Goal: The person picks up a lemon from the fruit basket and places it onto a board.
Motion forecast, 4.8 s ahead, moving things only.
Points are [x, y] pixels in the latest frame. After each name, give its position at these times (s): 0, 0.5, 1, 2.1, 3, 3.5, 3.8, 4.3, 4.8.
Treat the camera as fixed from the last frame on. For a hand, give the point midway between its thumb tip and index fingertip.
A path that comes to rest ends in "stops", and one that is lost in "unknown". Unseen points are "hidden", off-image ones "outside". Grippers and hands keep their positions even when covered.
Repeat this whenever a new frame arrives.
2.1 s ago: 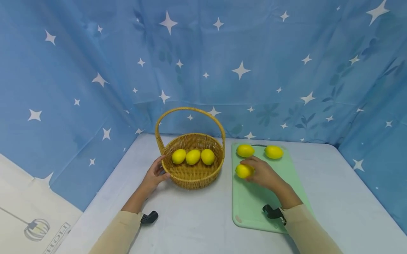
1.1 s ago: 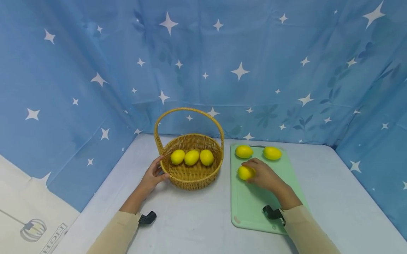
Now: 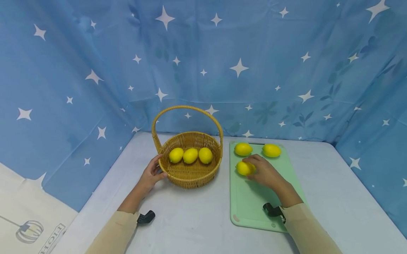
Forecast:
yellow lemon: [205, 155] [205, 155] [205, 155] [205, 155] [202, 159] [200, 161] [199, 163] [200, 166] [199, 168]
right hand: [248, 169] [248, 168] [242, 164] [199, 167] [195, 159] [197, 161] [198, 159] [202, 165] [203, 167]

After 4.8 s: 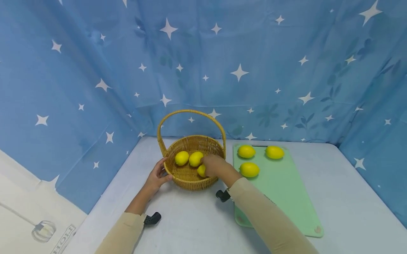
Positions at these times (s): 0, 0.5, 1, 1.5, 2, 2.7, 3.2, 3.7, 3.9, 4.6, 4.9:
yellow lemon: [203, 170] [202, 166] [209, 166] [220, 170] [236, 171] [259, 164] [268, 165] [273, 169] stops
right hand: [206, 169] [206, 166] [212, 167] [222, 170] [239, 172] [263, 165] [272, 165] [277, 169] [278, 170] stops

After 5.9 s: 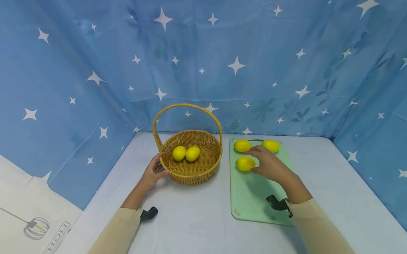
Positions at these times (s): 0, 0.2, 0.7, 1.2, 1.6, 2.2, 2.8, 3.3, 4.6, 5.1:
yellow lemon: [193, 154] [193, 154] [193, 154] [193, 154] [193, 154] [191, 156] [191, 156] [192, 159] [196, 161] [198, 161]
right hand: [251, 163] [240, 164] [217, 160] [203, 161] [198, 161] [192, 158] [194, 158] [194, 158] [200, 156] [203, 160]

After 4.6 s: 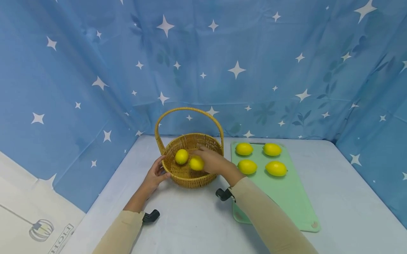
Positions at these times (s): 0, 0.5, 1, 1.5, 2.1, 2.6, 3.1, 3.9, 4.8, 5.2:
yellow lemon: [197, 164] [199, 164] [203, 163] [209, 165] [218, 171] [225, 174] [232, 179] [244, 188] [246, 191] [247, 191]
right hand: [201, 159] [204, 162] [208, 164] [214, 165] [222, 172] [231, 176] [238, 181] [251, 190] [255, 193] [256, 193]

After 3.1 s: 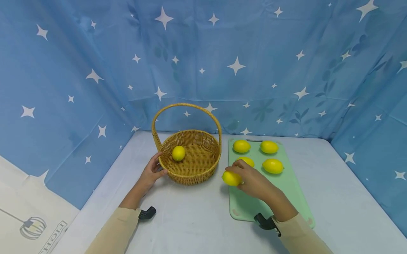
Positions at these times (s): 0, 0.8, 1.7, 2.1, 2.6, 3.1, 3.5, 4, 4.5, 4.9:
yellow lemon: [232, 178] [244, 187] [247, 190] [249, 190] [250, 190] [255, 190] stops
right hand: [236, 179] [249, 188] [252, 191] [253, 191] [254, 190] [248, 189] [232, 183] [205, 169] [193, 167] [190, 166]

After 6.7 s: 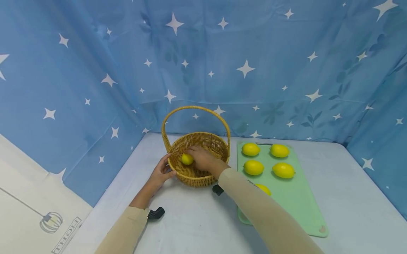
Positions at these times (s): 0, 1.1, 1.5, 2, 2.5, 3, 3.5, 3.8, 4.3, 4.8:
yellow lemon: [187, 159] [188, 162] [193, 162] [198, 163] [208, 163] [217, 166] [232, 170] [242, 173] [259, 177] [271, 180]
right hand: [192, 158] [189, 163] [193, 163] [198, 163] [207, 165] [217, 167] [232, 172] [242, 176] [258, 179] [271, 182]

